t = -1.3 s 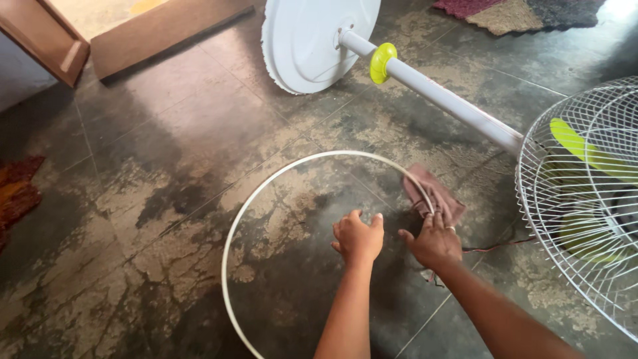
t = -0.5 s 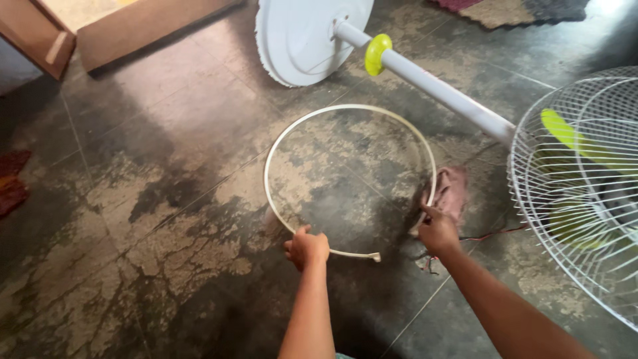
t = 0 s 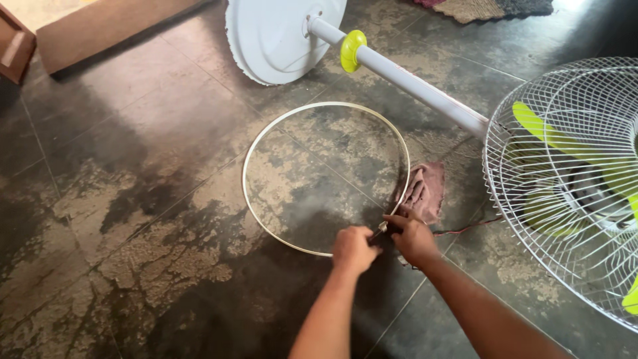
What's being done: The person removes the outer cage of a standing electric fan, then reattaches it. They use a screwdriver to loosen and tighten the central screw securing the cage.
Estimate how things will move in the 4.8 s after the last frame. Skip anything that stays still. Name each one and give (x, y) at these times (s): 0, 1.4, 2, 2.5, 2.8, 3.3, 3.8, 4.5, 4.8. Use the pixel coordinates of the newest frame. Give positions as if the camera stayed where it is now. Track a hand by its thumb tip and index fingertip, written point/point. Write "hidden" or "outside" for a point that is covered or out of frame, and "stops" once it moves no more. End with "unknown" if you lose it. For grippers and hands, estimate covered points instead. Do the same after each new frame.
white plastic cage rim ring: (284, 116) (556, 111) stops
front wire fan cage with green cap: (598, 170) (598, 170) (566, 164) (577, 165) (587, 168) (579, 172) (549, 184) (558, 167) (563, 172)
left hand: (377, 251)/(370, 241) outside outside/(628, 216) outside/(628, 212) outside/(634, 220) outside outside outside (606, 195)/(616, 168)
right hand: (397, 236)/(388, 215) outside outside outside outside outside outside outside outside

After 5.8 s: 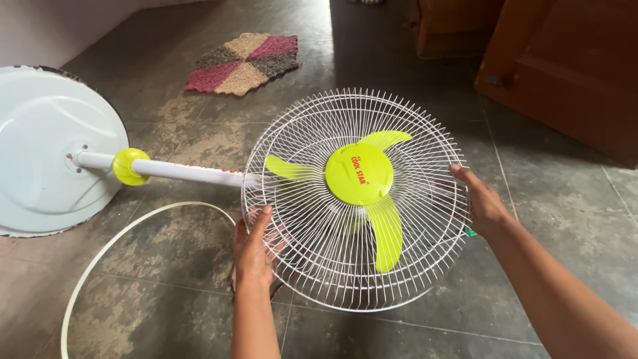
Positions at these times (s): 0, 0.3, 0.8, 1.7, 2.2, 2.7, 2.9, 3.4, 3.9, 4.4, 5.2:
white standing fan with green blades: (251, 182) (225, 155) (216, 162) (245, 184) (248, 185) (243, 186) (244, 185) (247, 186) (251, 188) (250, 190) (246, 192)
front wire fan cage with green cap: (359, 175) (341, 138) (329, 141) (356, 179) (354, 176) (350, 167) (347, 161) (352, 164) (356, 165) stops
left hand: (269, 212)/(258, 210) (243, 194)/(237, 188) (235, 200)/(229, 193) (261, 214)/(252, 210) (259, 206)/(254, 209) (258, 201)/(237, 192) (261, 199)/(234, 190) (281, 200)/(246, 186) (282, 200)/(249, 188) (248, 220)/(245, 207) (288, 205)/(247, 201)
right hand: (455, 168)/(445, 174) (452, 111)/(450, 126) (439, 114)/(433, 119) (453, 175)/(447, 183) (452, 172)/(444, 184) (445, 167)/(457, 176) (445, 157)/(455, 163) (445, 165)/(451, 166) (382, 192)/(395, 158) (355, 211)/(365, 169) (351, 215)/(350, 178)

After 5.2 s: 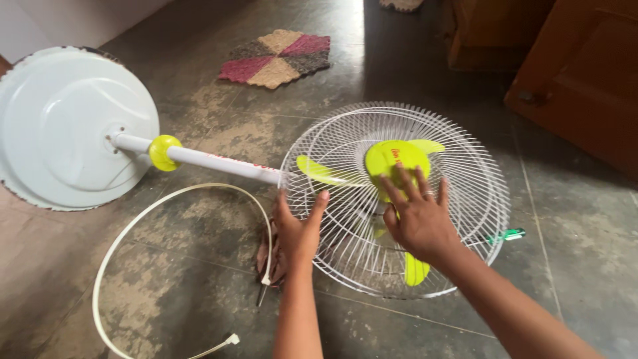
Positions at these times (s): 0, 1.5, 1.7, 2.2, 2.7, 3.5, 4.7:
pink cloth rag: (269, 254) (250, 215) (253, 225) (237, 216) (256, 272) stops
left hand: (326, 196)/(282, 189) (239, 213)/(228, 218) (255, 218)/(236, 210) (230, 215)/(226, 213) (304, 199)/(292, 193) (297, 206)/(285, 200) (294, 195)/(269, 189)
right hand: (386, 211)/(387, 175) (325, 243)/(327, 199) (324, 241)/(326, 200) (324, 245)/(326, 201) (327, 242)/(324, 202) (475, 173)/(512, 174) (477, 191)/(494, 185)

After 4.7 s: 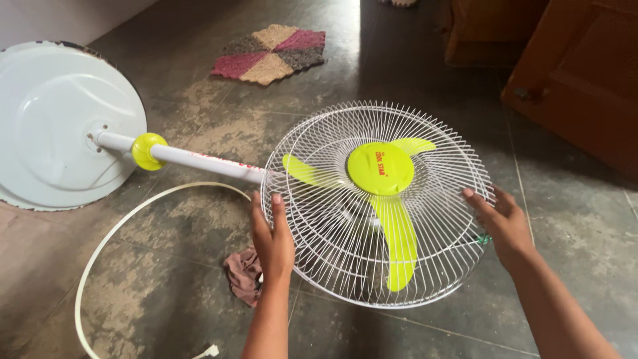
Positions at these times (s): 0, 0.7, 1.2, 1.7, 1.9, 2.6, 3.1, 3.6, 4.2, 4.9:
front wire fan cage with green cap: (380, 169) (376, 171) (373, 182) (374, 173) (370, 174) (397, 164) (395, 168) (392, 164) (353, 166) (353, 166)
green-handled screwdriver: (481, 239) (481, 239) (481, 239) (481, 239) (481, 239) (484, 238) (520, 195) (524, 186) (309, 240) (95, 317)
left hand: (279, 199)/(255, 191) (298, 204)/(269, 189) (298, 217)/(266, 200) (296, 205)/(258, 192) (303, 205)/(267, 187) (422, 209)/(426, 180) (358, 202)/(362, 174) (310, 227)/(299, 200) (258, 264)/(233, 229) outside
right hand: (470, 195)/(488, 188) (462, 197)/(479, 188) (457, 205)/(472, 196) (462, 203)/(485, 195) (478, 208)/(480, 194) (503, 239)/(489, 216) (524, 202)/(511, 203) (527, 203)/(528, 186) (346, 243)/(315, 227) (97, 332)/(98, 313)

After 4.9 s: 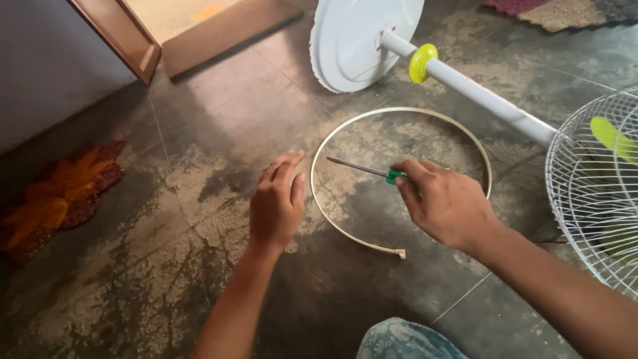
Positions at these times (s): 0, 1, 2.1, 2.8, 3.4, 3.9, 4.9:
green-handled screwdriver: (387, 175) (368, 205) (345, 243) (340, 297) (498, 280) outside outside
left hand: (302, 174)/(301, 155) (315, 212)/(319, 191) (284, 262)/(283, 252) outside (313, 283)/(316, 275) outside outside
right hand: (398, 185)/(396, 172) (384, 218)/(385, 207) (380, 245)/(343, 221) (372, 291)/(334, 273) (515, 286)/(474, 246) outside outside

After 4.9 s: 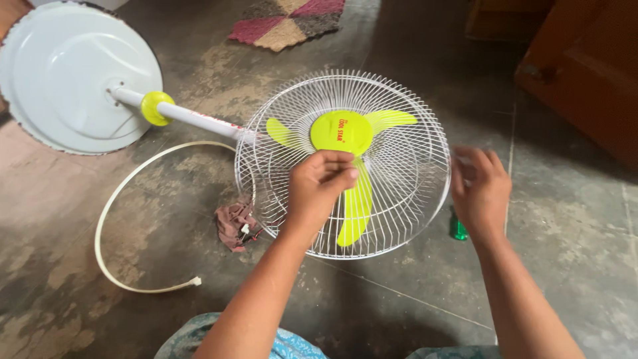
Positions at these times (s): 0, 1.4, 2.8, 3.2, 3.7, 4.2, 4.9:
white plastic cage rim ring: (140, 168) (140, 168) (131, 170) (42, 124) (90, 19) (118, 45) (178, 64)
left hand: (355, 172)/(350, 159) (374, 149)/(374, 143) (260, 219)/(251, 216) (206, 183)/(198, 177) (120, 132)/(96, 117) (125, 147)/(56, 109) (160, 147)/(94, 108)
right hand: (455, 170)/(457, 157) (498, 176)/(504, 162) (233, 194)/(229, 179) (200, 183)/(199, 160) (256, 124)/(252, 122) (350, 114)/(337, 110) (392, 123)/(378, 118)

